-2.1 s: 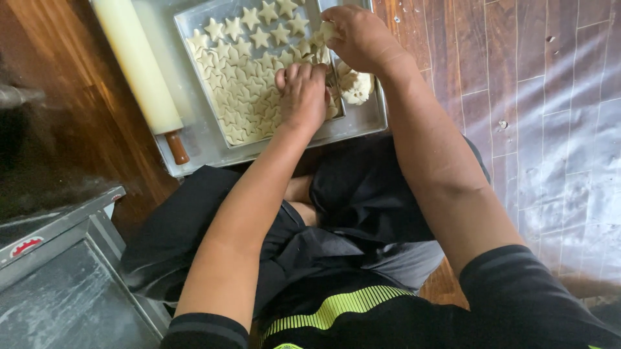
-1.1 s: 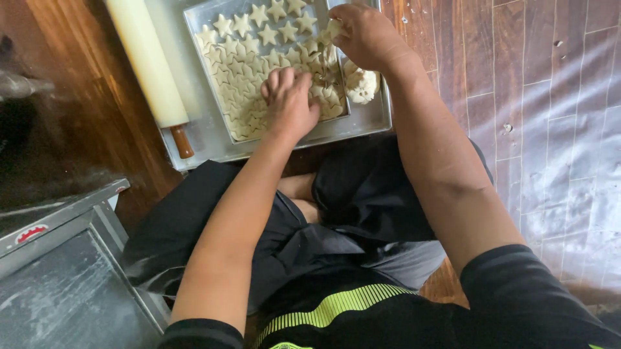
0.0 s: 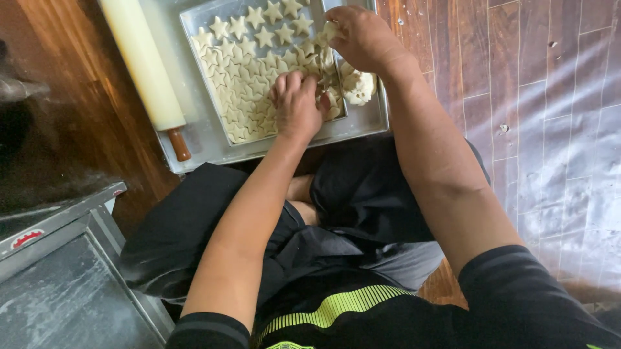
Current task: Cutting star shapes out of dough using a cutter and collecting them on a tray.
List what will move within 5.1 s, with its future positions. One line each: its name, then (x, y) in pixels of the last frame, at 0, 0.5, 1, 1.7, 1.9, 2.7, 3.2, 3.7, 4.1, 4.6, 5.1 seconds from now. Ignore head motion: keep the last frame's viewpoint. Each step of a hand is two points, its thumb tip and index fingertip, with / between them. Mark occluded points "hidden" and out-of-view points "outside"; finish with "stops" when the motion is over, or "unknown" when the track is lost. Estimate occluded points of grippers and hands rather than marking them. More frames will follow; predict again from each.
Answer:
metal star cookie cutter: (324, 80) (324, 80) (324, 84) (324, 84) (324, 84) (324, 84) (324, 84) (331, 82) (332, 82) (335, 81) (291, 91)
left hand: (324, 98)/(316, 82) (326, 98)/(316, 74) (293, 85)/(292, 72) (310, 179)/(303, 165) (300, 175)/(300, 166) (279, 217)/(268, 202) (289, 192)/(282, 182) (286, 165)/(276, 137) (285, 170)/(277, 136) (284, 170)/(274, 137) (290, 172)/(279, 136)
right hand: (340, 41)/(331, 16) (339, 42)/(331, 18) (342, 31)/outside (278, 60)/(284, 20) (274, 68)/(284, 19) (275, 68)/(279, 5) (326, 15)/(321, 12) (355, 73)/(342, 64) (355, 74)/(339, 64) (351, 73)/(342, 68) (318, 72)/(306, 55)

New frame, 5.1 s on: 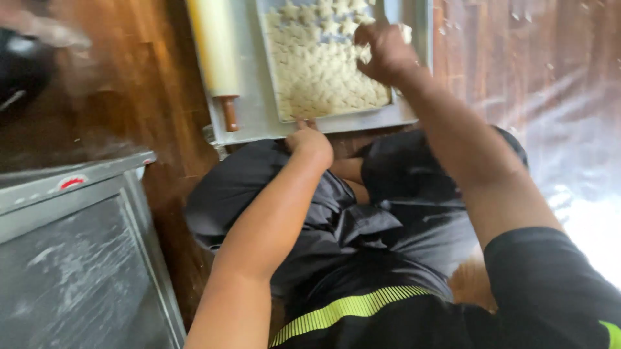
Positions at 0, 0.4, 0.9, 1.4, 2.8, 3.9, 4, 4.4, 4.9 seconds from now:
metal star cookie cutter: (338, 73) (304, 76) (263, 79) stops
small clump of dough scraps: (404, 34) (404, 34) (390, 40) (386, 45) (388, 60) (380, 55) (379, 57) (381, 57) (387, 58)
right hand: (367, 60)/(361, 41) (271, 91)/(270, 83) (388, 53)/(393, 29) (389, 58)/(387, 37) (393, 57)/(392, 57) (390, 57)/(389, 57) (390, 58)/(389, 55) (385, 59)/(388, 52) (393, 63)/(393, 61)

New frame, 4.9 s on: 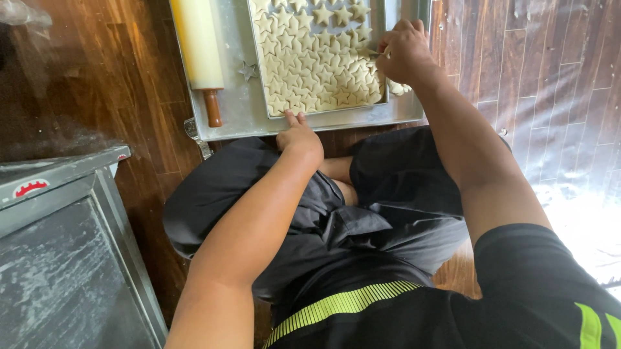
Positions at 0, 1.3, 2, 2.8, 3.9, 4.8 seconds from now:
small clump of dough scraps: (378, 53) (378, 54) (389, 48) (404, 47) hidden hidden
right hand: (384, 59)/(384, 57) (378, 56)/(376, 53) (387, 49)/(386, 48) (416, 49)/(406, 38) (381, 69)/(376, 56) (358, 71)/(365, 67)

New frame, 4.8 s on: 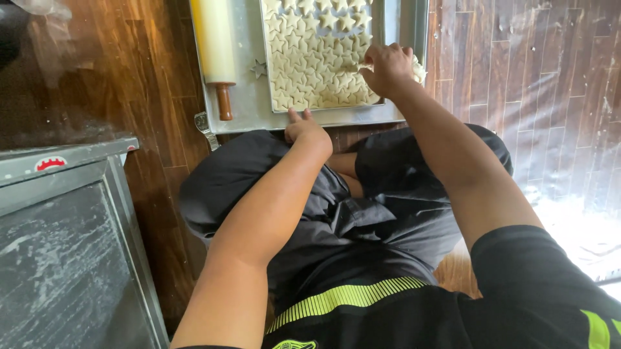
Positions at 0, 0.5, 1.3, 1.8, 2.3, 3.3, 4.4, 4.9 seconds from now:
metal star cookie cutter: (258, 69) (258, 69) (258, 69) (258, 69) (258, 69) (258, 69) (250, 59) (311, 50)
left hand: (318, 147)/(305, 111) (315, 150)/(308, 114) (318, 146)/(307, 114) (315, 145)/(312, 117) (314, 143)/(311, 117) (313, 143)/(312, 117) (340, 162)/(342, 141) (335, 171)/(344, 135)
right hand: (363, 69)/(369, 66) (375, 59)/(372, 55) (367, 68)/(367, 77) (367, 69)/(365, 64) (366, 66)/(364, 64) (374, 70)/(365, 58) (258, 73)/(256, 69) (303, 60)/(305, 31)

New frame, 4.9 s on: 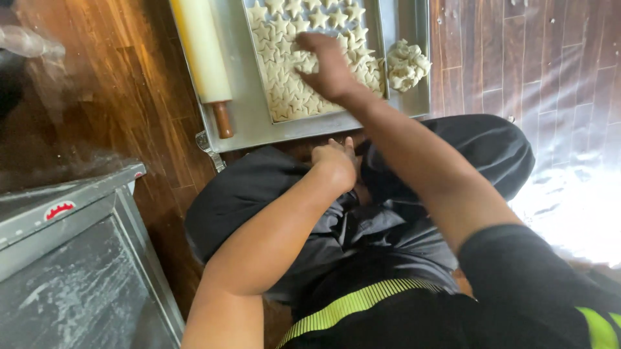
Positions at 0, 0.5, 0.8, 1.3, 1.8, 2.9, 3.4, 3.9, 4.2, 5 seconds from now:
metal star cookie cutter: (305, 59) (362, 76) (360, 76) (358, 75) (359, 77) (359, 75) hidden hidden hidden (352, 78)
left hand: (342, 178)/(347, 139) (346, 168)/(348, 133) (348, 169)/(351, 135) (350, 170)/(351, 134) (346, 170)/(351, 134) (347, 167)/(351, 134) (355, 182)/(349, 135) (355, 177)/(363, 141) (359, 175)/(359, 134) (325, 152)/(318, 120)
right hand: (297, 71)/(296, 41) (364, 85)/(364, 64) (360, 88)/(360, 67) (359, 87)/(358, 67) (359, 90)/(359, 67) (366, 85)/(362, 64) (318, 34)/(331, 6) (304, 46)/(325, 3) (306, 46)/(322, 10) (361, 84)/(352, 70)

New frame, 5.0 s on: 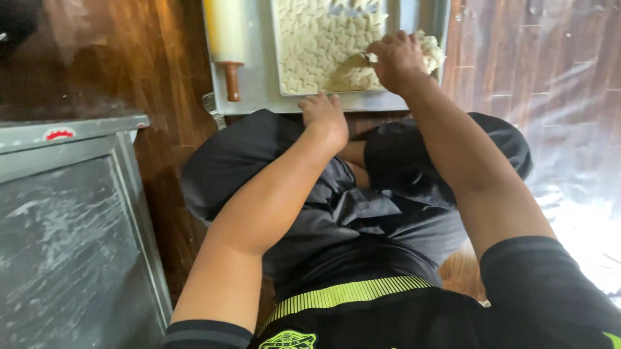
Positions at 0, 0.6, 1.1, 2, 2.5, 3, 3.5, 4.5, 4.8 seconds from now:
metal star cookie cutter: (372, 58) (374, 52) (375, 57) (458, 4) (342, 33) (292, 36) (291, 35) (281, 2) outside
left hand: (333, 128)/(331, 95) (336, 127)/(330, 98) (337, 115)/(327, 98) (337, 136)/(336, 93) (343, 121)/(343, 95) (330, 123)/(348, 99) (350, 126)/(339, 109) (348, 131)/(357, 110) (349, 150)/(334, 118)
right hand: (380, 64)/(373, 49) (383, 60)/(378, 44) (382, 62)/(375, 47) (448, 3)/outside (346, 43)/(341, 26) (298, 40)/(289, 28) (297, 39)/(288, 27) (226, 14)/outside outside

